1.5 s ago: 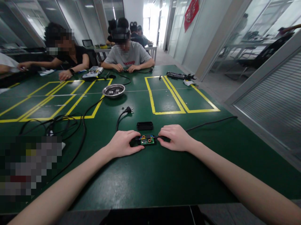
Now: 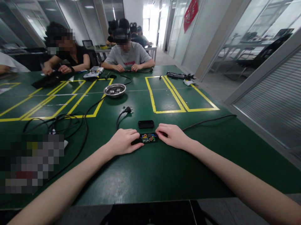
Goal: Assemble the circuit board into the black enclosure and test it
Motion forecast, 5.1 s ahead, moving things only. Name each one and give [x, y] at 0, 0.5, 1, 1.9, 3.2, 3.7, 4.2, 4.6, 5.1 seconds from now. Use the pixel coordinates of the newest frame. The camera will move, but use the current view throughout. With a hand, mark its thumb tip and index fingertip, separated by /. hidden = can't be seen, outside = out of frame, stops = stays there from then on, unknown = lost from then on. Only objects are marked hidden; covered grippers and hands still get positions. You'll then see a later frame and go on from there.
black enclosure cover: [146, 124] [146, 124] [147, 128] [148, 129] [148, 135] [147, 136] [148, 137] [148, 137] [146, 135]
left hand: [142, 143]/[135, 142] [144, 145]/[142, 125] [143, 143]/[143, 128] [142, 143]/[144, 122] [144, 141]/[142, 136] [146, 142]/[146, 134] [147, 143]/[147, 134] [149, 143]/[148, 132] [148, 142]/[145, 136]
right hand: [158, 133]/[158, 137] [157, 130]/[149, 123] [156, 132]/[152, 128] [155, 131]/[153, 126] [156, 142]/[146, 132] [153, 140]/[147, 133] [148, 144]/[148, 135] [151, 142]/[147, 134] [151, 144]/[146, 132]

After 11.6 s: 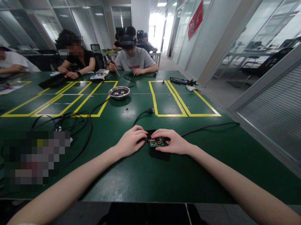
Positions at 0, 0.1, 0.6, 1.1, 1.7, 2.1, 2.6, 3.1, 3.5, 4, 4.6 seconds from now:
green circuit board: [157, 142] [157, 141] [154, 141] [152, 135] [151, 135] [151, 134] [151, 133] [151, 133] [151, 133] [151, 133] [151, 136]
black enclosure base: [159, 154] [158, 154] [157, 151] [156, 150] [153, 146] [152, 146] [154, 144] [153, 145] [152, 143] stops
black enclosure cover: [151, 133] [151, 133] [149, 131] [148, 126] stops
black power cord with plug: [150, 111] [149, 111] [143, 111] stops
left hand: [144, 140]/[148, 141] [142, 139]/[148, 139] [146, 140]/[149, 138] [144, 135]/[147, 133] [144, 135]/[146, 134] [144, 134]/[146, 133] [144, 134]/[145, 132] [145, 134]/[145, 131] [145, 134]/[145, 131] [143, 131]/[144, 132] [140, 136]/[141, 137]
right hand: [156, 148]/[151, 140] [156, 148]/[151, 139] [153, 152]/[156, 139] [155, 147]/[155, 138] [156, 143]/[154, 133] [153, 144]/[151, 134] [155, 142]/[149, 127] [153, 144]/[147, 127] [152, 141]/[148, 127] [160, 133]/[158, 133] [160, 136]/[159, 136]

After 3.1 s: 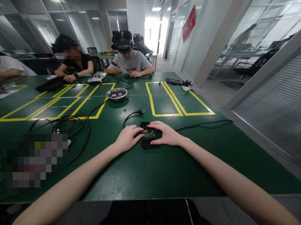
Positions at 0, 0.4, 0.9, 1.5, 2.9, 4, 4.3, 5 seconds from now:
black enclosure cover: [148, 126] [147, 126] [148, 125] [148, 125] [148, 125] [149, 129] [148, 130] [149, 132]
left hand: [143, 135]/[143, 132] [143, 134]/[143, 132] [141, 132]/[142, 132] [138, 136]/[139, 137] [143, 141]/[139, 140] [144, 143]/[144, 129] [144, 143]/[144, 125] [145, 142]/[145, 130]
right hand: [151, 144]/[145, 127] [150, 141]/[145, 128] [158, 132]/[156, 133] [157, 136]/[156, 136] [156, 131]/[157, 135] [156, 130]/[151, 126] [155, 131]/[152, 128] [155, 134]/[153, 131]

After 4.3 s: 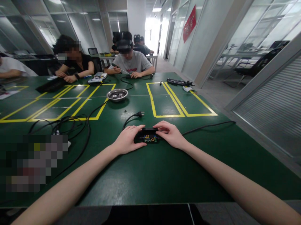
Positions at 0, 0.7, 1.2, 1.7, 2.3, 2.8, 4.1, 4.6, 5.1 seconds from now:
black enclosure base: [150, 142] [150, 142] [151, 141] [150, 141] [151, 141] [148, 142] [154, 130] [181, 118] [204, 108]
black enclosure cover: [150, 131] [150, 134] [151, 135] [150, 136] [151, 137] [145, 138] [154, 126] [181, 115] [205, 105]
black power cord with plug: [139, 114] [139, 114] [139, 114] [139, 114] [139, 114] [138, 116] [126, 111] [162, 100] [190, 92]
left hand: [145, 145]/[145, 127] [146, 144]/[146, 132] [146, 142]/[146, 137] [146, 142]/[148, 133] [149, 142]/[150, 134] [148, 139]/[146, 138] [144, 136]/[146, 128] [143, 137]/[148, 131] [144, 139]/[147, 140]
right hand: [156, 132]/[153, 129] [157, 136]/[154, 133] [157, 144]/[152, 136] [156, 140]/[150, 135] [151, 143]/[148, 135] [153, 141]/[146, 137] [156, 131]/[152, 121] unknown

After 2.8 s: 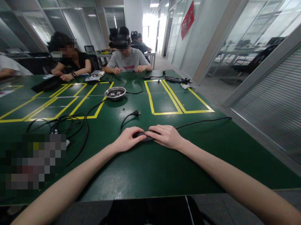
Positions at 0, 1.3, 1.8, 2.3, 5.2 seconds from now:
black enclosure base: [146, 139] [152, 127] [179, 115] [201, 105] [184, 113]
black enclosure cover: [144, 135] [152, 123] [179, 112] [202, 102] [188, 107]
black power cord with plug: [136, 113] [125, 108] [160, 98] [187, 89] [189, 90]
left hand: [146, 136]/[144, 135] [142, 133]/[144, 125] [142, 135]/[146, 128] [142, 136]/[145, 137] [143, 138]/[147, 135]
right hand: [151, 138]/[144, 134] [155, 128]/[150, 119] unknown

